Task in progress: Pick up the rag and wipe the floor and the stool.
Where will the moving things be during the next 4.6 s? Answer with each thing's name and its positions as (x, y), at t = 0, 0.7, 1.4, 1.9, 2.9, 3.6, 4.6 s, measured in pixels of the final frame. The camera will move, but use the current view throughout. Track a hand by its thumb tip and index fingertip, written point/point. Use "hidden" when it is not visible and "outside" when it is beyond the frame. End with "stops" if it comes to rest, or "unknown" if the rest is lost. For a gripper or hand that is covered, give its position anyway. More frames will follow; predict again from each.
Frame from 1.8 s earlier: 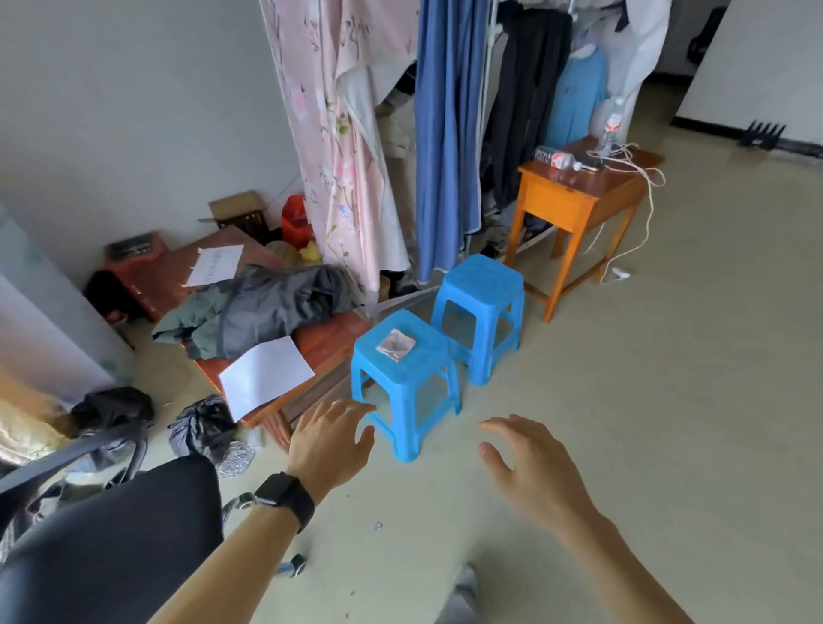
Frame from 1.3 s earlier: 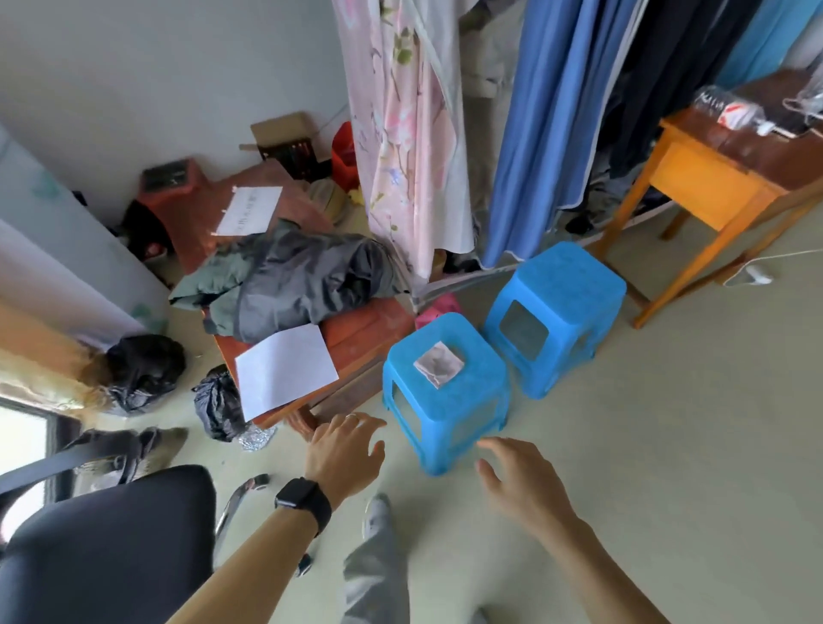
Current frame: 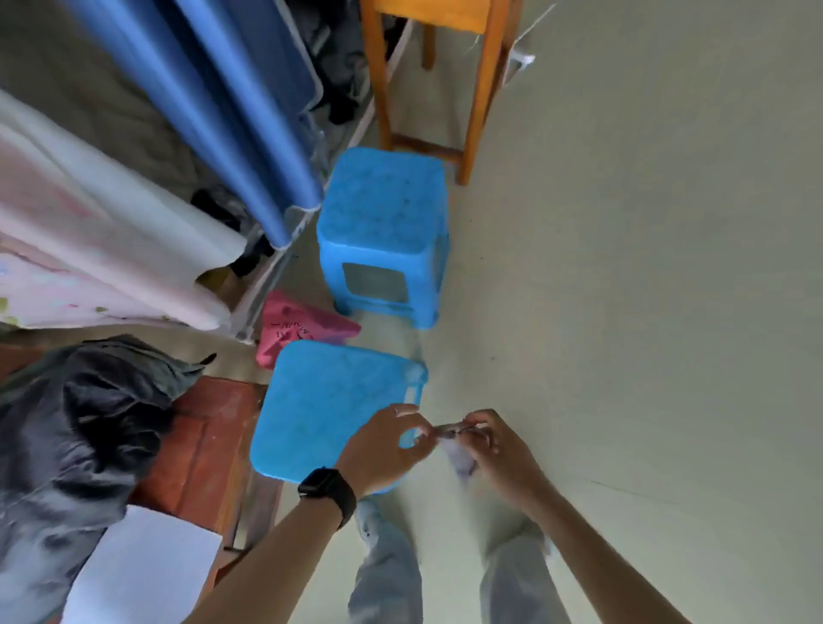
small grey rag: (457, 446) outside outside outside outside outside outside
left hand: (432, 439)/(435, 434) outside outside outside outside outside outside
right hand: (466, 437)/(465, 434) outside outside outside outside outside outside

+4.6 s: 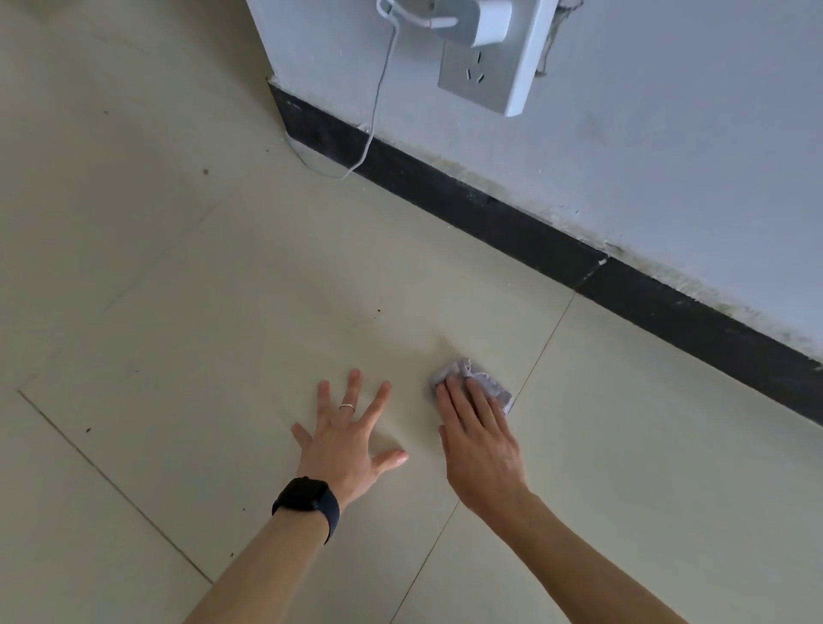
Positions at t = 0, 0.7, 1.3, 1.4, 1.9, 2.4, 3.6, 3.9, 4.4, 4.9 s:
small grey rag: (471, 389) (391, 355) (530, 317) (502, 364) (576, 413) (522, 547) (721, 456) (699, 494) (590, 564) outside
left hand: (407, 448)/(385, 379) (349, 436)/(326, 373) (345, 470)/(342, 418) (348, 465)/(346, 415) (472, 451)/(482, 408) (494, 443)/(495, 398) (500, 446)/(487, 403) (563, 483)/(559, 428) (561, 485)/(560, 431) (673, 621)/(708, 577)
right hand: (456, 434)/(447, 391) (398, 389)/(374, 348) (516, 336)/(513, 302) (494, 395)/(482, 353) (581, 450)/(558, 396) (554, 598)/(505, 540) (689, 484)/(704, 436) (676, 529)/(684, 468) (563, 608)/(570, 534) outside

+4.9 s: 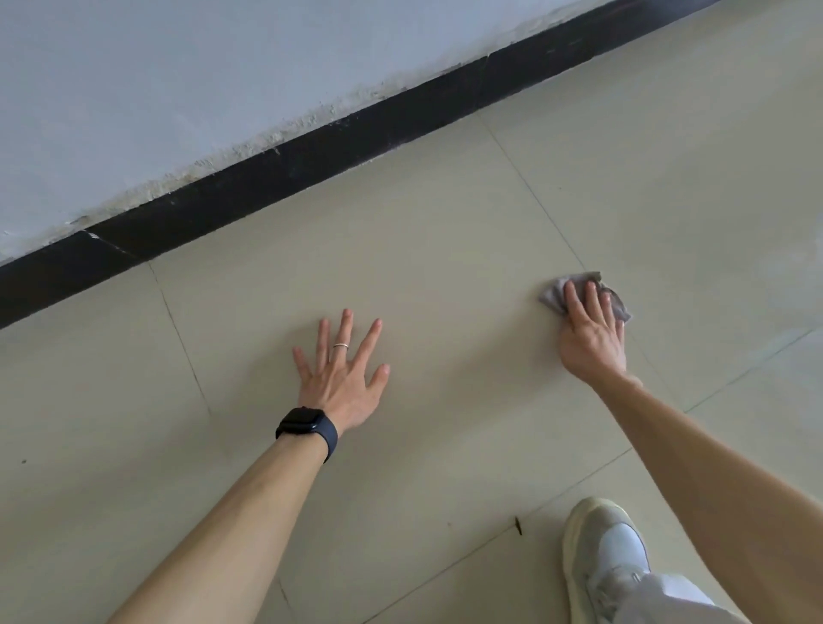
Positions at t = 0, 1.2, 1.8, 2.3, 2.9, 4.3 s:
small grey rag: (584, 299) (509, 455) (501, 345) (560, 322) (597, 231) (565, 112)
left hand: (384, 363)/(375, 319) (511, 355)/(486, 308) (459, 333)/(463, 300) (371, 364)/(358, 319) (373, 362)/(353, 324) (512, 293)/(482, 266)
right hand: (570, 327)/(573, 284) (506, 504)/(486, 448) (480, 381)/(471, 336) (556, 347)/(554, 303) (584, 254)/(580, 226) (564, 138)/(544, 105)

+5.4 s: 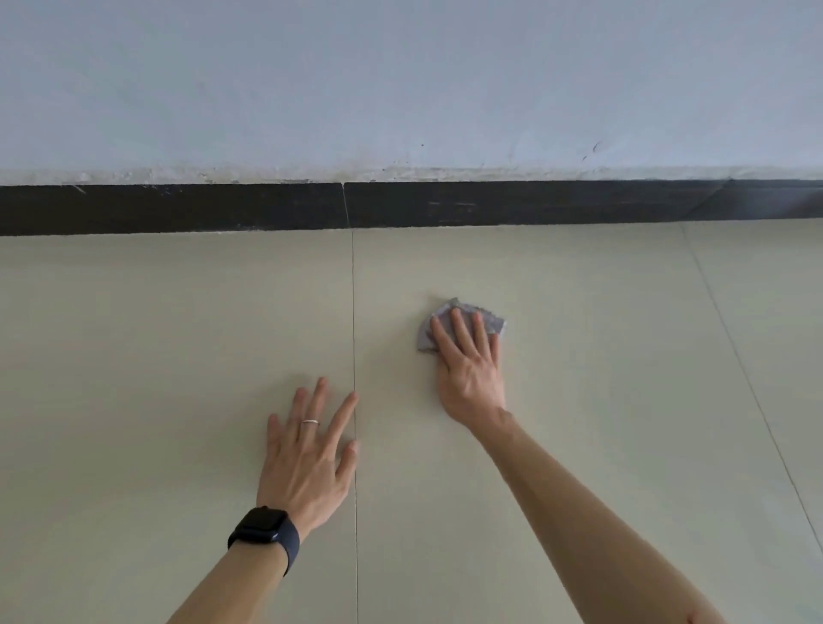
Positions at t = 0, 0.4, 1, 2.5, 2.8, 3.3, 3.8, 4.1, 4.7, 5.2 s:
small grey rag: (460, 328) (563, 372) (429, 600) (639, 536) (715, 461) (729, 441) (568, 399) (750, 386) (605, 388) (728, 335)
left hand: (348, 447)/(347, 402) (354, 453)/(355, 402) (363, 491)/(358, 443) (521, 512)/(528, 452) (516, 514)/(524, 450) (481, 504)/(502, 462) (533, 372)/(536, 328) (542, 370)/(534, 327) (542, 361)/(530, 323) (543, 363)/(532, 322)
right hand: (449, 360)/(439, 322) (552, 403)/(541, 362) outside/(402, 613) (634, 578)/(618, 519) (681, 491)/(698, 438) (713, 464)/(713, 418) (568, 440)/(547, 388) (723, 395)/(729, 361) (586, 413)/(579, 371) (702, 341)/(712, 314)

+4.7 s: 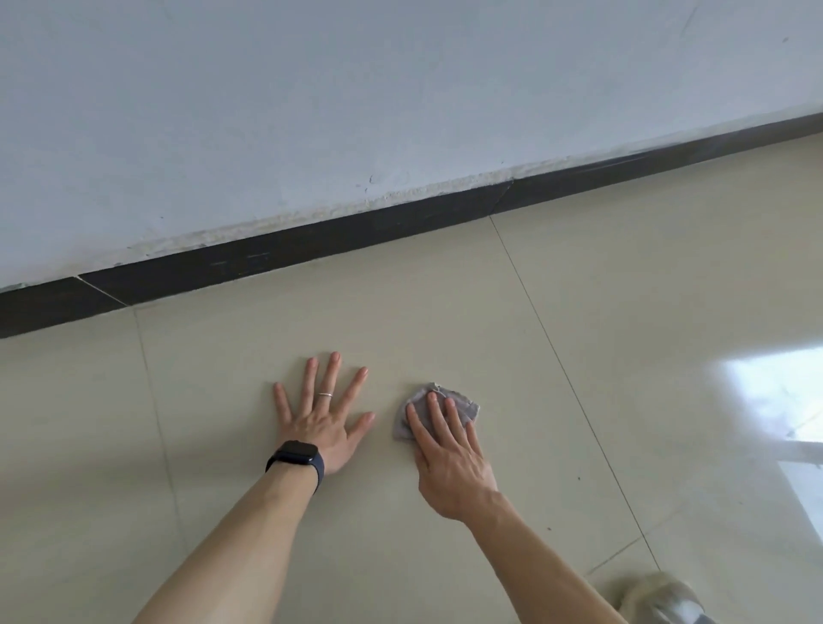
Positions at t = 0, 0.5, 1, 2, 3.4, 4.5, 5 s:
small grey rag: (435, 413) (538, 322) (489, 270) (520, 305) (724, 459) (727, 410) (688, 393)
left hand: (370, 408)/(358, 365) (372, 409)/(360, 364) (371, 409)/(359, 365) (373, 404)/(359, 363) (558, 416)/(556, 375) (650, 398)/(651, 362) (654, 390)/(637, 353)
right hand: (421, 444)/(412, 401) (519, 332)/(526, 303) (472, 287)/(473, 257) (505, 325)/(499, 294) (718, 490)/(717, 437) (721, 438)/(717, 401) (688, 426)/(676, 386)

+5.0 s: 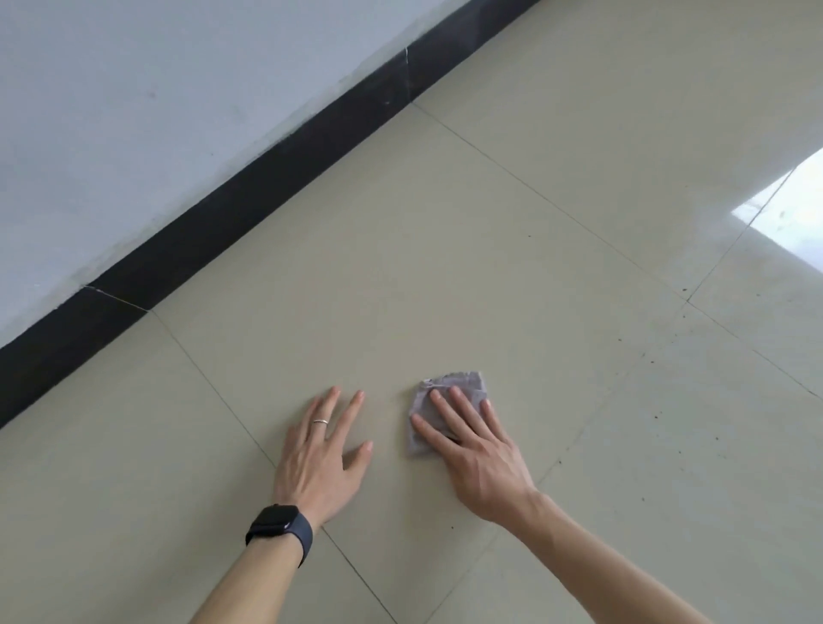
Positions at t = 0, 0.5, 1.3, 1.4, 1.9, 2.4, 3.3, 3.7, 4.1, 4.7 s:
small grey rag: (446, 410) (392, 340) (239, 306) (239, 277) (292, 314) (399, 306) (437, 372) (407, 443) (626, 299) (592, 267)
left hand: (370, 443)/(358, 394) (306, 453)/(256, 400) (304, 457)/(249, 398) (301, 459)/(248, 399) (301, 459)/(250, 396) (304, 457)/(251, 387) (355, 398)/(331, 342) (345, 389)/(339, 354) (451, 347)/(440, 305) (526, 311)/(500, 266)
right hand: (456, 454)/(423, 411) (384, 379)/(373, 342) (238, 334)/(218, 310) (240, 299)/(226, 275) (285, 344)/(276, 314) (381, 331)/(381, 300) (422, 412)/(417, 372) (405, 485)/(380, 444) (621, 327)/(611, 290) (617, 290)/(578, 272)

